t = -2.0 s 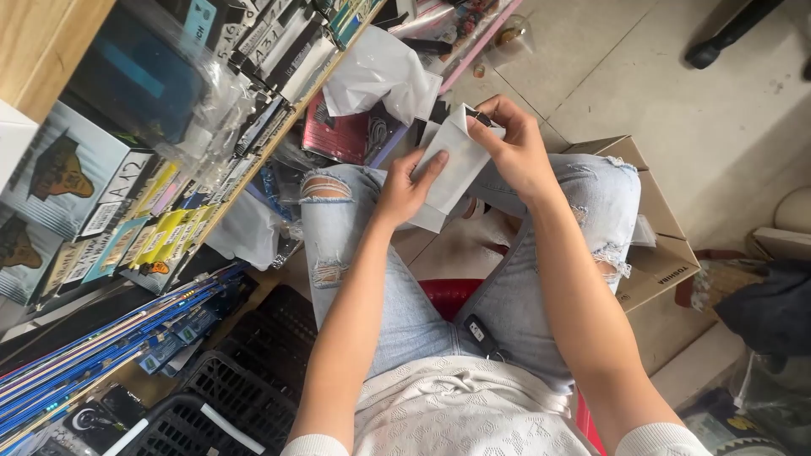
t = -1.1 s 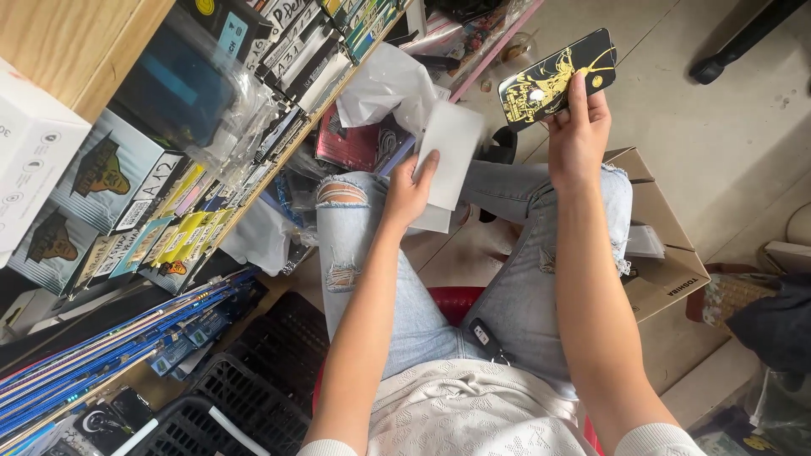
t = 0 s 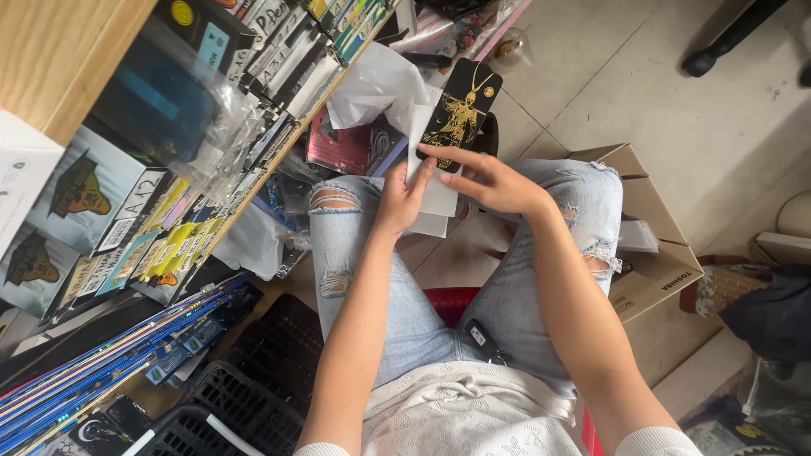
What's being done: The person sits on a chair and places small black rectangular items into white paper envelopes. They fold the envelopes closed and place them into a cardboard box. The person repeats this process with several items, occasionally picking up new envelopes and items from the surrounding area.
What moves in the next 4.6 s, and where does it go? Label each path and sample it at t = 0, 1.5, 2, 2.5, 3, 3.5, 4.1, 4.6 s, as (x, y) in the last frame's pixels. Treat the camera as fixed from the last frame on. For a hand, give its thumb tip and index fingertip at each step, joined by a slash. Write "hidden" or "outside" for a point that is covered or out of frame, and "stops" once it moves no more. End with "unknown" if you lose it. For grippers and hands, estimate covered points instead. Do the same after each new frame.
black screen protector with gold angel figure: (459, 115) (431, 105) (454, 117) (429, 102) (467, 121) (459, 113) (466, 117) (471, 130)
left hand: (435, 154)/(433, 179) (414, 155)/(420, 148) (434, 160)/(434, 179) (412, 149)/(423, 166) (442, 157)/(444, 178) (432, 159)/(439, 173) (437, 164)/(441, 174) (444, 168)/(443, 183)
right hand: (443, 181)/(425, 154) (432, 181)/(411, 143) (463, 122)/(479, 68) (435, 185)/(419, 161) (481, 117)/(506, 65) (441, 165)/(423, 146) (448, 156)/(439, 115) (474, 125)/(473, 85)

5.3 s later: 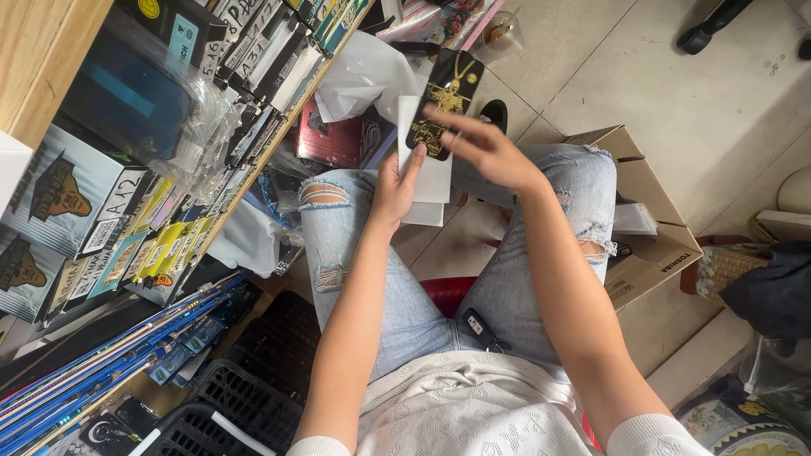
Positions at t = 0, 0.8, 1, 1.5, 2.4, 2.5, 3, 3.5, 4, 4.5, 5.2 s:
black screen protector with gold angel figure: (445, 101) (422, 93) (434, 95) (453, 110) (456, 105) (456, 108) (458, 114) (441, 100) (445, 107) (435, 95) (454, 103)
left hand: (421, 146)/(426, 168) (409, 139)/(418, 159) (415, 142)/(422, 161) (428, 152)/(437, 150) (426, 152)/(431, 165) (427, 152)/(430, 172) (435, 145)/(436, 171) (420, 141)/(424, 164) (423, 149)/(432, 147) (415, 144)/(416, 161) (427, 144)/(431, 168)
right hand: (439, 134)/(425, 110) (432, 165)/(417, 148) (438, 148)/(424, 142) (450, 131)/(445, 82) (438, 153)/(424, 111) (433, 170)/(413, 141) (477, 104)/(487, 55) (437, 149)/(418, 129) (454, 126)/(455, 76) (444, 157)/(425, 150) (435, 155)/(422, 116)

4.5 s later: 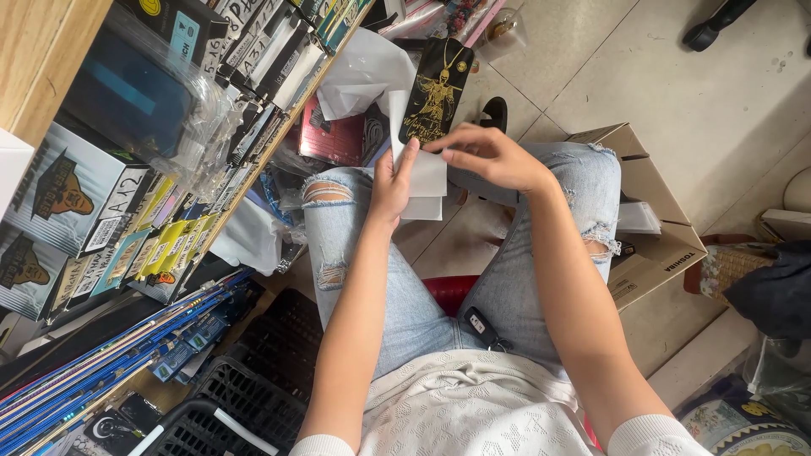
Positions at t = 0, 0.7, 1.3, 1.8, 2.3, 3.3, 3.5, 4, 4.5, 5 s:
black screen protector with gold angel figure: (436, 94) (455, 102) (465, 118) (458, 106) (456, 110) (443, 103) (428, 96) (443, 102) (442, 99) (458, 113)
white paper envelope: (423, 160) (433, 166) (441, 173) (432, 166) (435, 168) (428, 162) (418, 158) (429, 162) (426, 160) (437, 169)
left hand: (415, 143)/(417, 160) (428, 143)/(432, 166) (436, 159)/(437, 177) (426, 151)/(430, 169) (431, 151)/(439, 159) (420, 145)/(430, 143) (410, 139)/(418, 157) (423, 137)/(430, 163) (419, 146)/(424, 157) (433, 153)/(426, 175)
right hand: (445, 156)/(426, 149) (436, 154)/(422, 115) (483, 94)/(500, 45) (433, 171)/(413, 141) (466, 105)/(485, 48) (456, 122)/(456, 71) (434, 160)/(419, 131) (461, 113)/(455, 86) (441, 165)/(420, 124) (475, 99)/(494, 48)

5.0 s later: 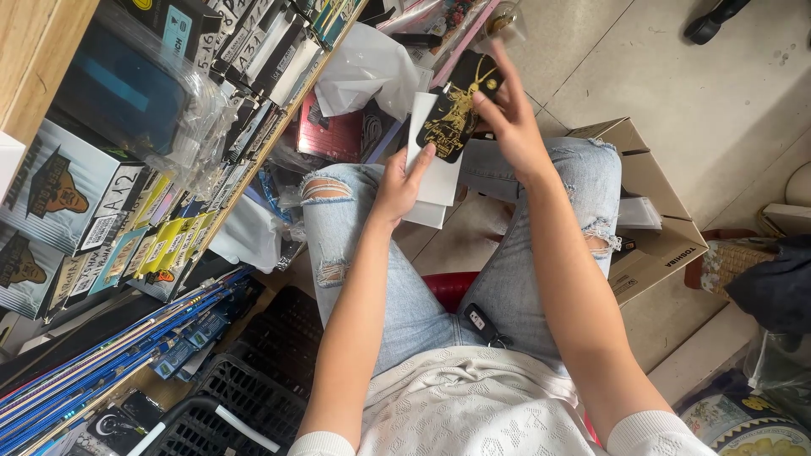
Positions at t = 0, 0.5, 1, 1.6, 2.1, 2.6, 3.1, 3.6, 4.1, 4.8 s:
black screen protector with gold angel figure: (457, 108) (471, 107) (483, 94) (480, 88) (460, 111) (451, 121) hidden hidden hidden hidden
white paper envelope: (436, 165) (441, 165) (438, 174) (443, 178) (439, 182) (435, 179) (438, 179) (625, 115) (642, 227) (623, 222)
white paper envelope: (426, 215) (430, 215) (403, 129) (411, 132) (413, 131) (407, 131) (411, 130) (429, 166) (435, 171) (438, 171)
left hand: (433, 149)/(425, 171) (440, 154)/(434, 171) (423, 143)/(434, 148) (428, 145)/(425, 169) (430, 147)/(434, 164) (425, 143)/(430, 163) (430, 138)/(438, 156) (412, 137)/(436, 135) (425, 144)/(443, 144) (434, 144)/(448, 143)
right hand: (474, 94)/(493, 42) (476, 101)/(471, 97) (489, 92)/(485, 87) (486, 89)/(480, 89) (471, 100)/(480, 64) (454, 117)/(447, 102) (446, 144)/(441, 131) (682, 101)/(681, 114) (667, 225)/(670, 223) (642, 229)/(646, 221)

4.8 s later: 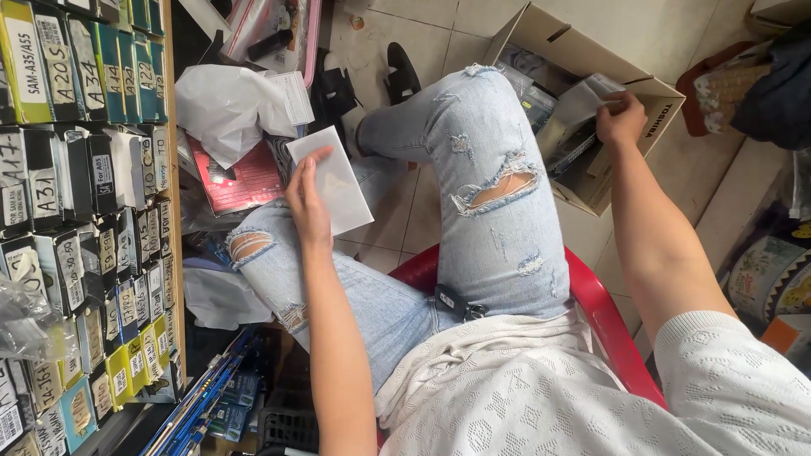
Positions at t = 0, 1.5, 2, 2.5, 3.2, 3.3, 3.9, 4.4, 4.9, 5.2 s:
white paper envelope: (332, 181) (320, 177) (326, 175) (331, 175) (320, 192) (321, 192) (318, 187) (319, 184) (321, 186) (315, 182)
black screen protector with gold gorilla logo: hidden hidden (304, 117) (311, 78) (298, 117) (296, 119) (278, 116) (282, 114) (289, 117) (275, 114)
left hand: (309, 159)/(328, 147) (310, 162)/(308, 151) (311, 168)/(329, 175) (315, 168)/(332, 173) (301, 170)/(307, 197) (301, 170)/(309, 195) (290, 168)/(310, 168) (292, 167)/(310, 172) (294, 169)/(312, 167) (287, 166)/(306, 166)
right hand: (606, 109)/(607, 98) (298, 122)/(310, 135) (297, 99)/(303, 103) (314, 59)/(317, 62) (297, 85)/(289, 44) (294, 87)/(275, 40) (273, 162)/(259, 165) (275, 150)/(252, 116) (280, 102)/(261, 55) (285, 164)/(260, 146)

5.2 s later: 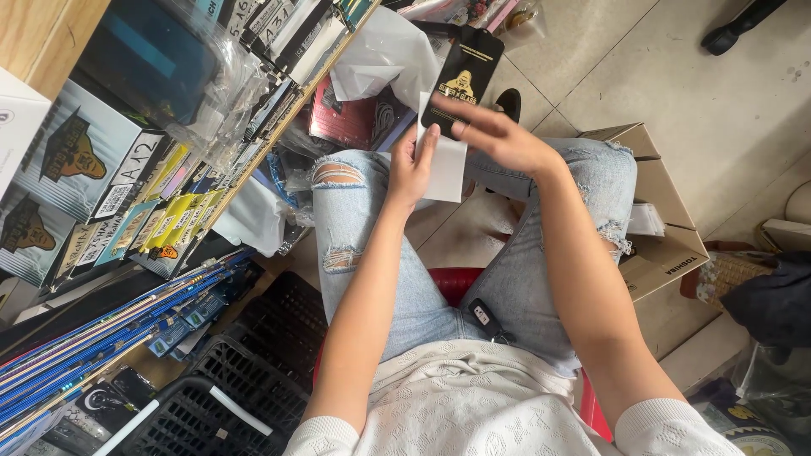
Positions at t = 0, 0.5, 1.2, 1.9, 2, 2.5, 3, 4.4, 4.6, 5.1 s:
black screen protector with gold gorilla logo: (463, 82) (477, 93) (473, 91) (451, 78) (453, 78) (465, 86) (445, 75) (481, 97) (477, 93) (480, 90)
left hand: (433, 128)/(442, 138) (446, 133)/(452, 146) (443, 132)/(443, 150) (426, 128)/(435, 131) (428, 125)/(432, 139) (437, 129)/(448, 126) (419, 123)/(433, 132) (449, 137)/(460, 138) (444, 134)/(456, 130) (444, 133)/(443, 150)
right hand: (451, 125)/(434, 99) (492, 80)/(498, 33) (490, 82)/(484, 47) (456, 140)/(432, 133) (460, 126)/(441, 121) (485, 88)/(497, 39) (445, 147)/(429, 132) (502, 70)/(512, 28) (473, 101)/(467, 60) (463, 116)/(445, 96)

